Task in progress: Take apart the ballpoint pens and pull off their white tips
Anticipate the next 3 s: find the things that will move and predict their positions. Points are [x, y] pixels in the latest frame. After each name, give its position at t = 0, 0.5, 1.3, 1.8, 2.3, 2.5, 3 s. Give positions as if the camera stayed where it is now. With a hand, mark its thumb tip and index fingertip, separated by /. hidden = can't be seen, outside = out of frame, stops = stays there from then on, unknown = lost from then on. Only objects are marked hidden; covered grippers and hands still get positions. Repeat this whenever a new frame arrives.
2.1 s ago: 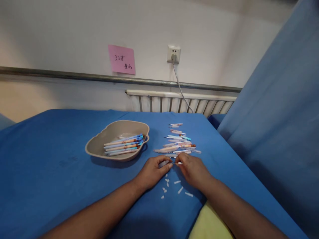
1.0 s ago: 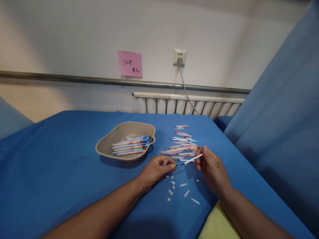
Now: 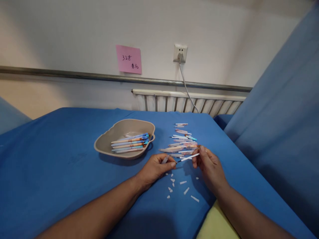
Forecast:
white ink refill: [188, 158] [186, 160] [189, 160] [193, 157] [196, 155] [193, 157] [180, 160]
translucent gray pen grip section: [165, 160] [164, 160] [167, 166] [166, 163] [171, 163] [172, 164] [160, 171]
left hand: [178, 164]/[175, 166] [178, 164]/[174, 168] [177, 167]/[176, 164] [177, 167]/[175, 157] [175, 165]/[176, 168] [176, 167]/[178, 169] [165, 176]/[171, 167]
right hand: [202, 148]/[194, 157] [188, 156]/[185, 160] [184, 157]/[180, 164] [189, 154]/[184, 159] [190, 154]/[185, 158] [189, 155]/[184, 161] [171, 163]/[171, 168]

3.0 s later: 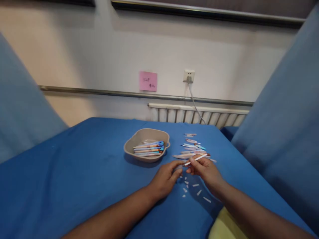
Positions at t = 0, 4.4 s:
white ink refill: [195, 159] [179, 167]
translucent gray pen grip section: [178, 168] [163, 177]
right hand: [189, 160]/[187, 166] [172, 166]/[173, 171]

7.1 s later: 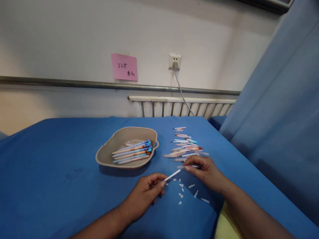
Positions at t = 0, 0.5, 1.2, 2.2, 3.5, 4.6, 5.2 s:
white ink refill: [172, 175] [170, 175] [169, 187] hidden hidden hidden hidden
translucent gray pen grip section: [162, 183] [160, 183] [161, 191] [160, 192] [174, 183] [169, 183] [169, 186]
clear pen barrel with clip: [188, 167] [190, 167] [183, 182] [177, 185] [187, 165] [190, 167] [184, 169]
left hand: [168, 182]/[169, 181] [166, 182]/[168, 179] [170, 193]/[174, 189] [170, 194]/[168, 194] [173, 187]/[173, 193] [168, 177]/[175, 190] [170, 181]/[172, 192]
right hand: [186, 167]/[185, 168] [186, 168]/[185, 170] [179, 185]/[177, 186] [180, 190]/[176, 188] [178, 173]/[181, 176] [179, 173]/[181, 176] [176, 175]/[179, 178]

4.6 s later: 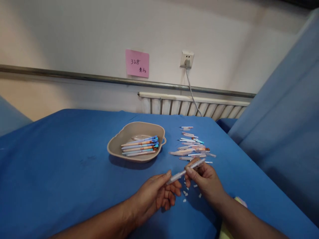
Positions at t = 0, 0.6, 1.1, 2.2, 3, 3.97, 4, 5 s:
translucent gray pen grip section: [175, 178] [175, 181] [176, 180] [171, 174] [165, 175] [172, 179] [172, 179] [174, 181]
clear pen barrel with clip: [195, 165] [191, 166] [190, 169] [181, 159] [175, 160] [182, 170] [182, 170] [186, 172]
small white pen tip piece: hidden hidden hidden [199, 182] [199, 182] [193, 165] stops
left hand: [174, 172]/[180, 186] [177, 176]/[177, 188] [180, 184]/[176, 184] [177, 175]/[175, 176] [170, 170]/[171, 174] [176, 182]/[172, 182] [176, 182]/[172, 182] [178, 185]/[173, 184]
right hand: [186, 169]/[187, 173] [183, 171]/[185, 174] [182, 176]/[184, 177] [193, 171]/[195, 171] [215, 150]/[214, 152] [195, 169]/[193, 170] [194, 169]/[193, 169] [197, 164]/[197, 164]

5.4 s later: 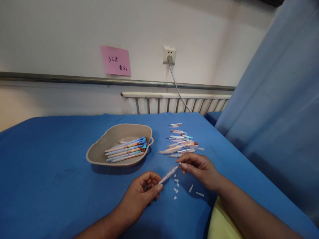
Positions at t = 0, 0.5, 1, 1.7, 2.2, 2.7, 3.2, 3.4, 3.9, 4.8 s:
small white pen tip piece: [179, 164] [180, 166] [180, 169] [181, 173] [179, 174] stops
white ink refill: [192, 157] [192, 157] [192, 157] [192, 157] [189, 157] [186, 156] [191, 161] [191, 162] [197, 144] [185, 152]
translucent gray pen grip section: [175, 155] [175, 155] [175, 155] [175, 155] [175, 155] [175, 155] [178, 156] [179, 157] [166, 161] [157, 153]
left hand: [166, 186]/[161, 186] [166, 186]/[162, 185] [167, 188]/[163, 188] [156, 183]/[160, 182] [126, 147]/[127, 148] [131, 140]/[133, 139] [176, 158]/[179, 157] [175, 158]/[177, 158] [163, 165]/[164, 164] [162, 156]/[159, 162]
right hand: [182, 166]/[178, 163] [182, 166]/[182, 168] [182, 167]/[182, 172] [180, 173]/[180, 176] [185, 161]/[184, 164] [190, 159]/[189, 158] [194, 163]/[191, 161] [197, 165]/[191, 163] [196, 147]/[192, 149] [187, 155]/[179, 152]

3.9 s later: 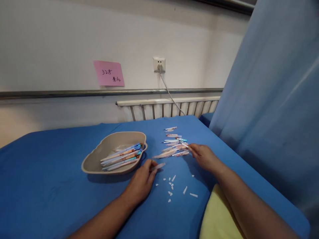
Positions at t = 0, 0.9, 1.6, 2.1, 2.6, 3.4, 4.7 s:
white ink refill: [187, 147] [177, 156] [173, 167] [175, 165] [174, 168] [187, 145] [191, 142]
translucent gray pen grip section: [159, 166] [151, 158] [151, 158] [153, 158] [155, 161] stops
left hand: [158, 170]/[158, 169] [156, 161]/[154, 167] [155, 158]/[157, 162] [157, 161]/[158, 161] [158, 163]/[160, 164] [159, 164]/[162, 163] [159, 165]/[161, 167]
right hand: [189, 149]/[186, 152] [180, 158]/[173, 156] [179, 166]/[172, 167] [180, 165]/[173, 166] [179, 167]/[171, 166] [187, 148]/[185, 152] [189, 145]/[187, 151]

